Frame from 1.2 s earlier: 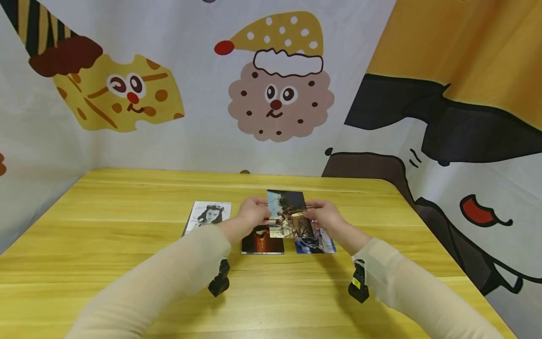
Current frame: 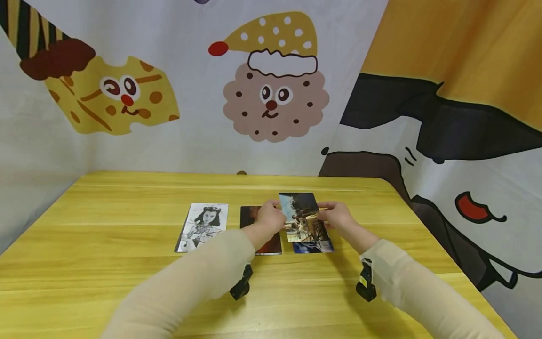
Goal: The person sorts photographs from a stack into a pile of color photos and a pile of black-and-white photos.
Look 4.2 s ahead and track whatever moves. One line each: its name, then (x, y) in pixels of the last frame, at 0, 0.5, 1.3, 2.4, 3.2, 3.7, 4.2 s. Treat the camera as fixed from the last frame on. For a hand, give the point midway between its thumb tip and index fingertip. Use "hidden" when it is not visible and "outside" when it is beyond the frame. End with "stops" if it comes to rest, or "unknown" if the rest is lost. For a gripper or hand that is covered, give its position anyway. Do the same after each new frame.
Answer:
color photo of an outdoor scene with blue sky: (303, 218) (309, 219) (310, 227) (304, 233) stops
dark red and orange color photo: (265, 240) (265, 240) (265, 240) (265, 240) (265, 240) (254, 228) (256, 223)
left hand: (284, 209) (289, 214) (293, 217) (240, 211) (240, 219) (240, 218) (241, 214)
right hand: (320, 210) (326, 211) (324, 220) (290, 213) (281, 217) (280, 215) (283, 211)

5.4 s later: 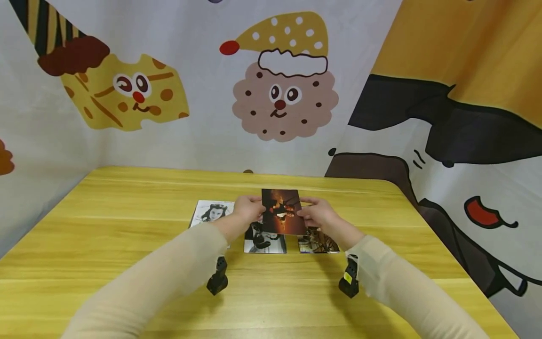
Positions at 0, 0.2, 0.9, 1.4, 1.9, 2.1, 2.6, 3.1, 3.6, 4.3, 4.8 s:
dark red and orange color photo: (283, 211) (287, 211) (300, 214) (310, 216) (317, 221) (319, 224) (315, 228) stops
black-and-white photo with bold striped clothing: (265, 238) (265, 238) (265, 238) (265, 238) (265, 238) (265, 238) (265, 238) (265, 238) (265, 238) (265, 238) (260, 222)
left hand: (265, 203) (269, 203) (282, 205) (292, 207) (298, 213) (300, 215) (286, 205) (256, 201) (242, 213) (245, 217) (246, 213)
right hand: (301, 205) (305, 205) (318, 207) (326, 210) (333, 215) (334, 216) (330, 214) (312, 209) (296, 215) (288, 217) (289, 215)

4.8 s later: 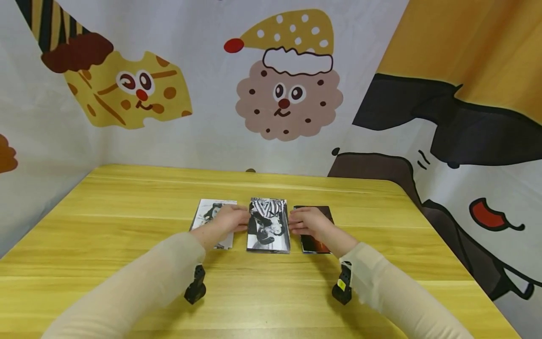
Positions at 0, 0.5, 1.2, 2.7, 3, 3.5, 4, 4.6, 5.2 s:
black-and-white photo with bold striped clothing: (268, 223) (272, 216) (265, 209) (227, 208) (220, 213) (212, 221) stops
left hand: (249, 213) (252, 210) (245, 200) (210, 201) (205, 204) (196, 211) (204, 207) (233, 208) (247, 218)
right hand: (292, 215) (291, 211) (285, 205) (250, 204) (244, 210) (237, 218) (249, 214) (280, 211) (291, 215)

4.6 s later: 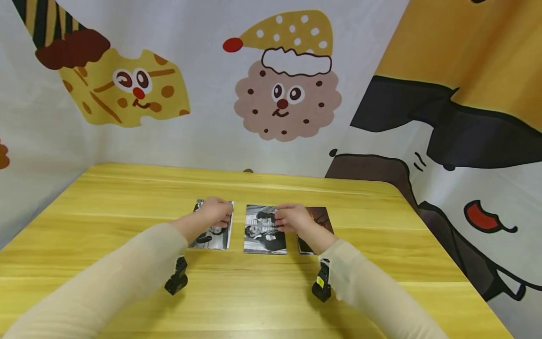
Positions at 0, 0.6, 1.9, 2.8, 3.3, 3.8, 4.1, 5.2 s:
black-and-white photo of people by window blinds: (265, 229) (265, 229) (270, 219) (265, 213) (255, 210) (240, 209) (234, 211) (211, 217)
left hand: (231, 208) (245, 218) (253, 213) (247, 208) (237, 203) (223, 203) (217, 205) (195, 209)
right hand: (277, 211) (288, 215) (286, 215) (281, 209) (273, 207) (261, 205) (255, 206) (234, 214)

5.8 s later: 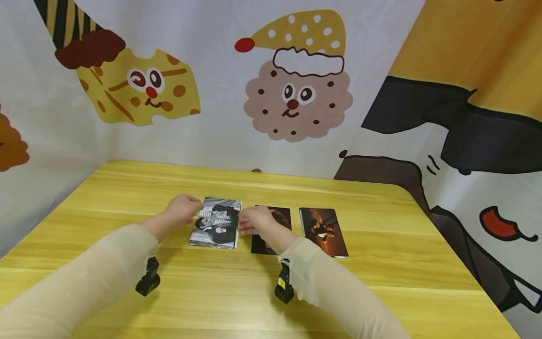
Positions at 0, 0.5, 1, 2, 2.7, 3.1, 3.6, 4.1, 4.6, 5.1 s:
color portrait photo of a red-haired woman: (271, 231) (271, 231) (271, 231) (281, 228) (281, 220) (282, 215) (294, 217) (308, 217) (318, 218) (327, 219)
left hand: (200, 206) (219, 204) (241, 206) (253, 218) (255, 214) (258, 208) (266, 205) (278, 205) (290, 207) (299, 209)
right hand: (240, 214) (261, 207) (287, 207) (295, 214) (293, 214) (292, 210) (301, 210) (312, 207) (325, 208) (335, 210)

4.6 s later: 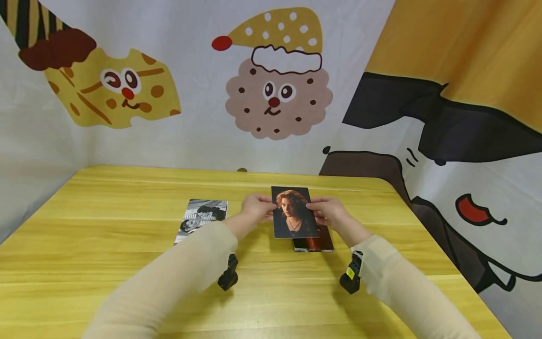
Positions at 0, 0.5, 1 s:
color portrait photo of a red-haired woman: (294, 212) (304, 213) (310, 218)
left hand: (275, 204) (285, 206) (291, 212)
right hand: (311, 203) (320, 205) (325, 210)

